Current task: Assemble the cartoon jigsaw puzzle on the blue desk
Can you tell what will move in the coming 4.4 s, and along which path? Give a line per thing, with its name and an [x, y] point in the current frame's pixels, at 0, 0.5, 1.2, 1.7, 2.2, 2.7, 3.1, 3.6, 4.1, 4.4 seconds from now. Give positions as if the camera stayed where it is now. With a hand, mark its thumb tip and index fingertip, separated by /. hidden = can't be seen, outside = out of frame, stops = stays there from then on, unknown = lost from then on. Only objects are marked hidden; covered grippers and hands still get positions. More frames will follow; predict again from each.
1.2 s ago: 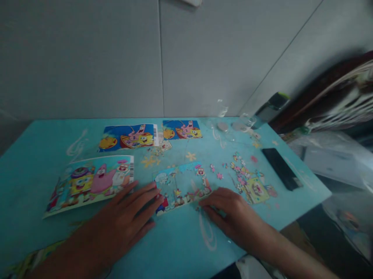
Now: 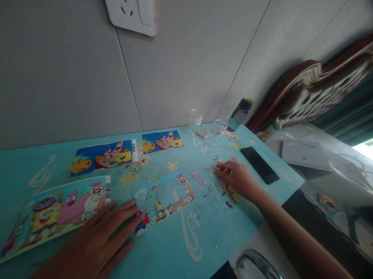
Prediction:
yellow and white jigsaw piece: hidden hidden hidden hidden hidden hidden hidden hidden [222, 193] [171, 198]
left hand: [128, 239]/[144, 218] [133, 237]/[146, 218] [135, 238]/[147, 217] [133, 238]/[145, 219] [132, 238]/[145, 218] [131, 240]/[146, 219] [129, 241]/[145, 220] [132, 240]/[146, 217] [135, 240]/[145, 219] [136, 240]/[147, 217]
right hand: [219, 171]/[216, 168] [216, 168]/[217, 167] [216, 162]/[218, 163] [214, 163]/[215, 160] [213, 163]/[213, 161] [214, 162]/[212, 160] [217, 168]/[214, 165] [225, 192]/[222, 188] [224, 195]/[224, 193] [174, 196]/[172, 199]

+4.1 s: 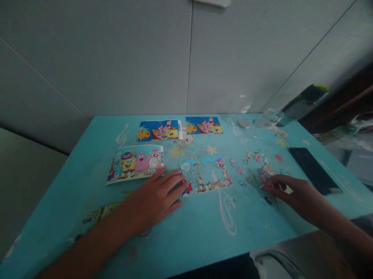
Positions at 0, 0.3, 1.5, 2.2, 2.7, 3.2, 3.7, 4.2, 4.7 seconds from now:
yellow and white jigsaw piece: [262, 187] [212, 176] [199, 176] [198, 176] hidden hidden hidden hidden hidden
left hand: [180, 200]/[188, 186] [181, 200]/[189, 186] [182, 202]/[189, 186] [183, 200]/[188, 186] [173, 200]/[186, 188] unknown
right hand: [264, 189]/[263, 188] [216, 175]/[213, 178] [201, 173]/[199, 177] [200, 178]/[199, 176] [215, 192]/[213, 194] [255, 180]/[248, 177] [275, 175]/[271, 174] [271, 175]/[264, 170] [262, 173]/[263, 171]

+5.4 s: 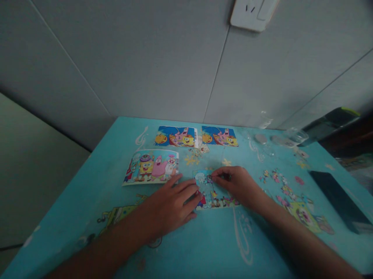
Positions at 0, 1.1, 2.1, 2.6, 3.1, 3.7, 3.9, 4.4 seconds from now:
yellow jigsaw piece: [266, 173] [266, 173] [266, 173] [266, 173] [266, 173] [259, 176] [256, 177] [249, 181]
left hand: [195, 214]/[203, 198] [196, 215]/[203, 198] [196, 212]/[201, 199] [187, 208]/[200, 201] [185, 208]/[198, 200] [195, 211]/[202, 199] stops
right hand: [214, 177]/[211, 179] [216, 185]/[208, 181] [212, 190]/[208, 184] [210, 185]/[207, 183] [213, 190]/[212, 189] [272, 179]/[260, 172] [270, 178]/[262, 173] [254, 185]/[249, 182]

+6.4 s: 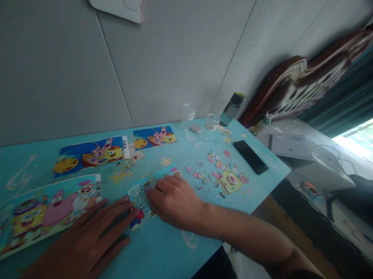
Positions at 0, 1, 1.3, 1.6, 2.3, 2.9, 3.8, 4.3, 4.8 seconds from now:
purple and yellow jigsaw piece: hidden [198, 166] [161, 184] [141, 193] [147, 192] [151, 183] [146, 193] [150, 189] [145, 197]
left hand: [123, 236]/[138, 215] [127, 235]/[139, 214] [129, 236]/[138, 215] [132, 236]/[138, 215] stops
right hand: [154, 200]/[156, 201] [199, 166]/[197, 165] [165, 184]/[160, 183] [140, 194]/[142, 194] [145, 194]/[148, 193] [150, 184]/[154, 185] [149, 194]/[147, 192] [152, 190]/[150, 190] [148, 195]/[147, 196]

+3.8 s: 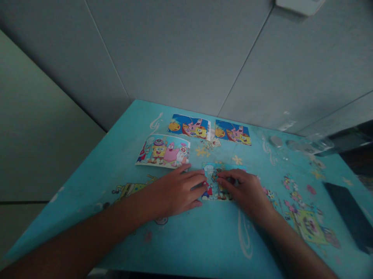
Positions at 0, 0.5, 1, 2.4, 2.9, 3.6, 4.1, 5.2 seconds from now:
pale pink jigsaw piece: hidden hidden hidden [238, 185] [242, 184] [238, 183] [262, 169] [258, 171]
left hand: [201, 204]/[209, 190] [200, 204]/[208, 190] [201, 202]/[210, 190] [199, 200]/[209, 189] [198, 198]/[208, 190] [197, 197]/[206, 190] stops
right hand: [220, 179]/[217, 176] [225, 178]/[221, 176] [222, 180]/[219, 180] [242, 186]/[235, 187] [247, 186]/[240, 187] [243, 183]/[237, 184] [268, 169]/[261, 168] [284, 184]/[282, 182]

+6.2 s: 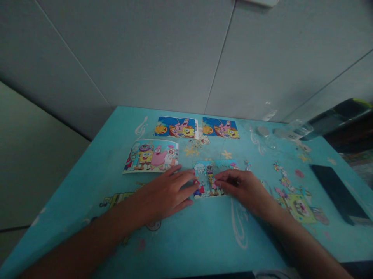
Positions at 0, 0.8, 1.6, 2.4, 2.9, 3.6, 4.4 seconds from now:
pink and purple jigsaw piece: [214, 182] [212, 179] [216, 177] [216, 170] stops
right hand: [216, 182]/[213, 182] [215, 183]/[211, 180] [219, 181]/[215, 176] [220, 169]/[216, 170] [218, 170]/[214, 169] [220, 171]/[214, 168] [217, 173]/[213, 167]

